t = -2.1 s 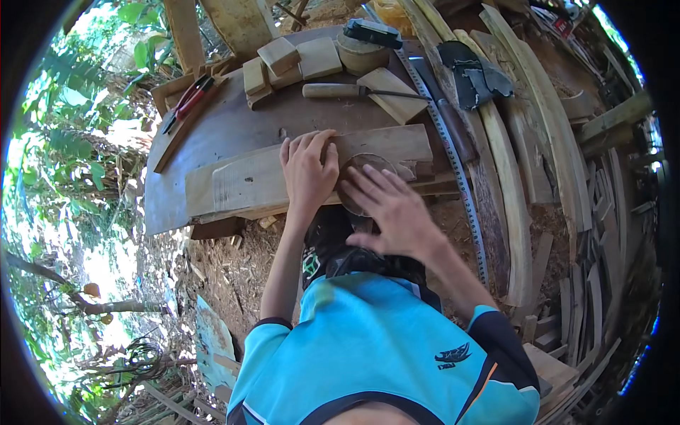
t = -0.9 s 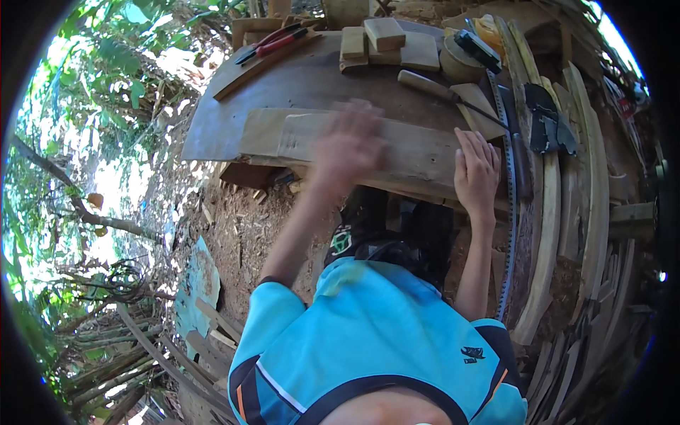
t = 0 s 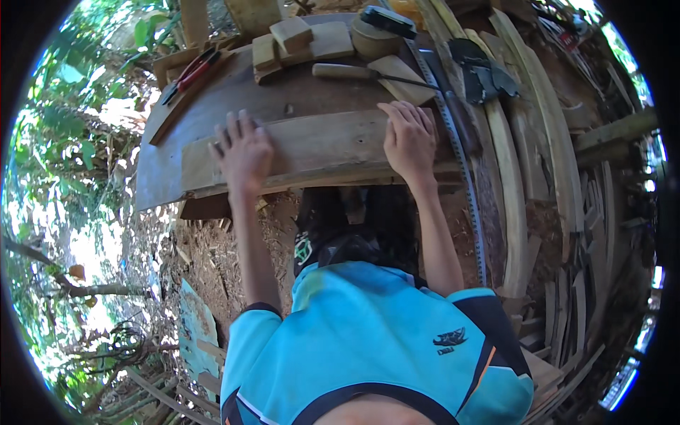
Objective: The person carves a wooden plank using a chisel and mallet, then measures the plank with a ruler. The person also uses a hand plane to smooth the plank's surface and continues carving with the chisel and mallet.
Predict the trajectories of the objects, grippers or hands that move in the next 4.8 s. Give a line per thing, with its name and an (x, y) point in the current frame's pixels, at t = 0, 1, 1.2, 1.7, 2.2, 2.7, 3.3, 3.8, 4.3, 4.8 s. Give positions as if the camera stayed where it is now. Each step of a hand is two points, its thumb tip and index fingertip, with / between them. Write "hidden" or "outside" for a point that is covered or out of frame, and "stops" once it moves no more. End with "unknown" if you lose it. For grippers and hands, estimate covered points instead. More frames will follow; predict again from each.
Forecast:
wooden plank with a broken end: (329, 141) (320, 145) (318, 144) (301, 146) (330, 147) (330, 143) (340, 142) stops
round sanding disc: hidden hidden hidden hidden (364, 142) (346, 159) (310, 99) stops
broad-bladed knife with dark handle: (449, 98) (449, 98) (449, 98) (449, 98) (449, 98) (449, 98) (453, 97) (493, 121) (495, 152) (480, 145)
left hand: (265, 133)/(250, 113) (294, 165)/(299, 129) (278, 156)/(276, 119) (350, 163)/(350, 117) (276, 185)/(265, 118) (267, 181)/(265, 117) (271, 180)/(268, 119) (261, 181)/(259, 125) (247, 178)/(262, 119) (244, 175)/(260, 119)
right hand: (393, 122)/(386, 106) (392, 126)/(387, 110) (394, 123)/(388, 108) (382, 125)/(380, 103) (355, 171)/(365, 141) (346, 190)/(342, 158) (469, 132)/(488, 126) (534, 145)/(540, 141) (583, 189)/(565, 164) (578, 172)/(560, 152)

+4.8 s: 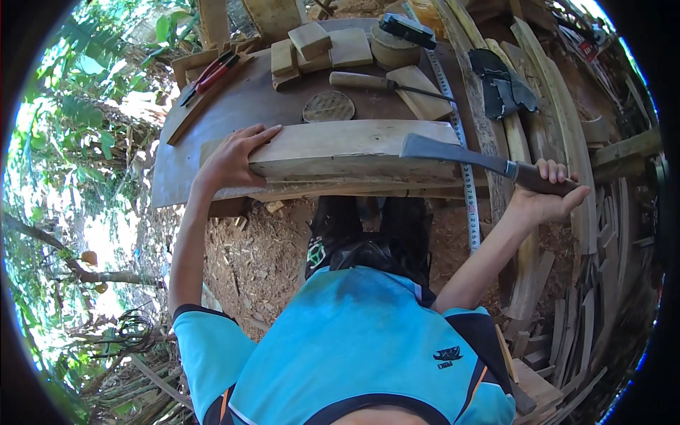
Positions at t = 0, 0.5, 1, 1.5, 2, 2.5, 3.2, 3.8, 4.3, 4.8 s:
broad-bladed knife with dark handle: (494, 164) (480, 161) (438, 165) (484, 170) (491, 164) (434, 155) (462, 157) (371, 170) (482, 170) (505, 150)
left hand: (258, 181)/(276, 126) (255, 182)/(277, 128) (262, 183)/(283, 130) (258, 189)/(278, 134) (253, 191)/(271, 135) (258, 194)/(277, 138) (257, 195)/(273, 141) (261, 199)/(279, 141) (259, 199)/(280, 140) (255, 185)/(278, 140)
right hand: (592, 196)/(575, 173) (566, 155)/(562, 166) (521, 142)/(520, 153) (570, 165)/(570, 179) (569, 157)/(571, 171) (517, 125)/(529, 128) (543, 139)/(543, 153) (441, 112)/(451, 112) (574, 146)/(565, 154) (591, 153)/(575, 149)

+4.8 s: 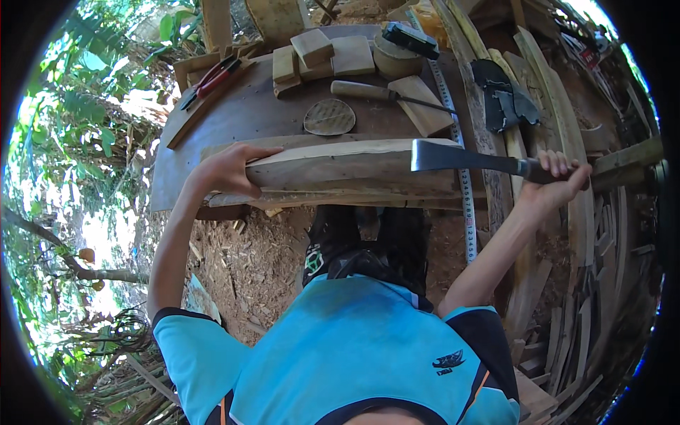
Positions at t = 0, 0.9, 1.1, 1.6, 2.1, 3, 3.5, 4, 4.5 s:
wooden plank with a broken end: (354, 167) (333, 165) (342, 167) (352, 168) (354, 162) (343, 160) (340, 156) (340, 152) (335, 151)
broad-bladed knife with dark handle: (505, 165) (448, 154) (456, 154) (488, 178) (476, 185) (451, 176) (420, 182) (392, 170) (399, 169)
left hand: (255, 194)/(279, 149) (251, 193)/(280, 151) (254, 199)/(280, 152) (280, 211)/(278, 151) (284, 198)/(278, 145) (283, 195)/(279, 143) (254, 145)/(264, 139) (243, 142)/(255, 138) (236, 146)/(249, 143)
right hand: (590, 168)/(574, 164) (534, 135)/(534, 151) (536, 136)/(536, 153) (551, 168)/(558, 174) (530, 173)/(534, 180) (514, 162)/(513, 177) (478, 165)/(484, 168) (459, 154)/(468, 151) (467, 155)/(473, 157)

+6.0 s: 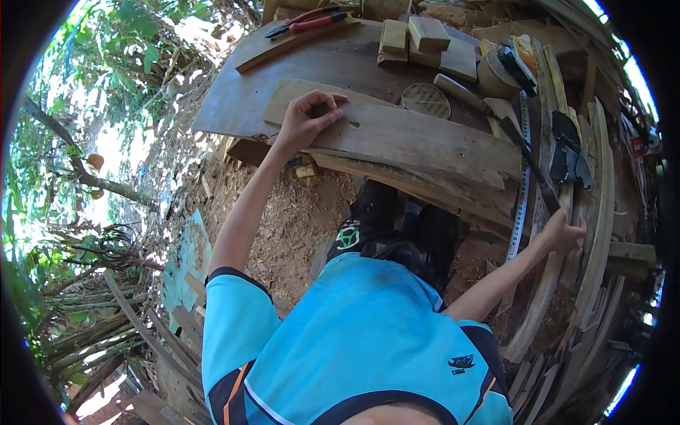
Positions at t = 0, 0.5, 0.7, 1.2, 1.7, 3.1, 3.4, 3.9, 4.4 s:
wooden plank with a broken end: (412, 141) (410, 139) (408, 137) (401, 142) (394, 139) (421, 131) (394, 134) (418, 138) (381, 132)
round sanding disc: (425, 102) (425, 102) (419, 96) (447, 151) hidden hidden hidden hidden hidden
left hand: (338, 115)/(336, 112) (334, 114)/(334, 114) (335, 112)/(336, 108) (340, 124)/(344, 103) (326, 115)/(330, 99) (335, 128)/(341, 85) (449, 139)/(444, 103) (408, 120)/(398, 86) (427, 149)/(426, 112)
right hand: (569, 207)/(580, 218) (432, 96)/(417, 80) (418, 99)/(404, 82) (437, 133)/(445, 111) (425, 139)/(436, 114) (382, 100)/(383, 72) (485, 124)/(484, 105) (484, 137)/(483, 126) (486, 138)/(484, 127)

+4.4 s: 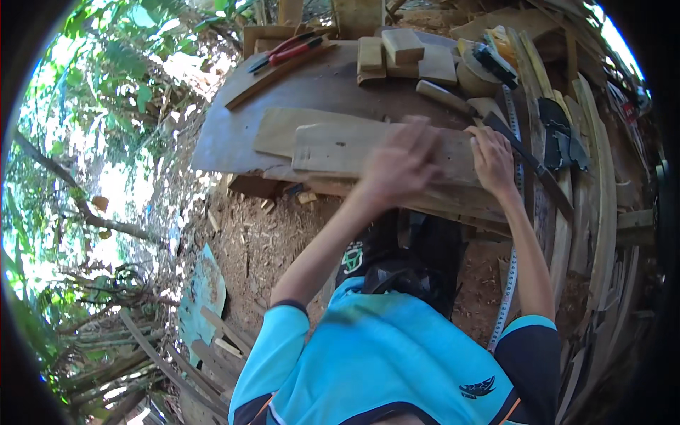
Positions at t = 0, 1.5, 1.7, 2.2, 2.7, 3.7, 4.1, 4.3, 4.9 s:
wooden plank with a broken end: (372, 151) (404, 149) stops
broad-bladed knife with dark handle: (533, 164) (535, 161) (546, 177) (614, 198) (561, 172) (543, 179) stops
narrow chisel with light wooden handle: (470, 110) (470, 110) (473, 111) (428, 61) (295, 97) (272, 75) (301, 165) (310, 173) (339, 176)
flat rectangular wooden block: (490, 115) (490, 115) (490, 115) (490, 115) (490, 115) (489, 117) (492, 116) (521, 103) (546, 142)
left hand: (418, 162)/(413, 125) (320, 88)/(324, 77) (417, 90)/(434, 77) (374, 68)/(367, 45) (272, 64)/(267, 30) (326, 84)/(308, 61) (318, 173)/(309, 149) (325, 179)/(315, 158) (357, 171)/(343, 171)
right hand: (476, 141)/(473, 130) (543, 193)/(549, 168) (544, 202)/(548, 182) (639, 207)/(599, 182) (548, 181)/(545, 179) (488, 125)/(505, 126) (489, 125)/(510, 108) (517, 110)/(538, 94) (551, 162)/(539, 130)

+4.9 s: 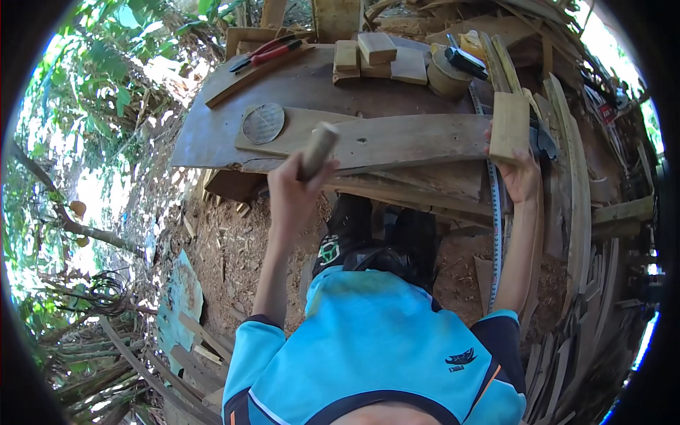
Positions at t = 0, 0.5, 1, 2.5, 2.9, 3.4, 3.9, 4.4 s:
narrow chisel with light wooden handle: (312, 161) (362, 59) (354, 68) (354, 75) (400, 76) (423, 74) (442, 88) (449, 92)
flat rectangular wooden block: (510, 127) (453, 100) (453, 104) (452, 103) (558, 30) (490, 23) (462, 114) (466, 114)
left hand: (330, 159)/(316, 161) (374, 43)/(372, 50) (358, 53)/(369, 53) (356, 75)/(371, 69) (420, 76)/(412, 73) (446, 87)/(438, 74) (474, 100)/(465, 96) (479, 107)/(462, 104)
right hand: (517, 146)/(505, 119) (464, 114)/(467, 100) (469, 110)/(460, 106) (459, 113)/(463, 103) (574, 57)/(578, 48) (532, 37)/(542, 25) (471, 99)/(479, 102) (467, 102)/(480, 102)

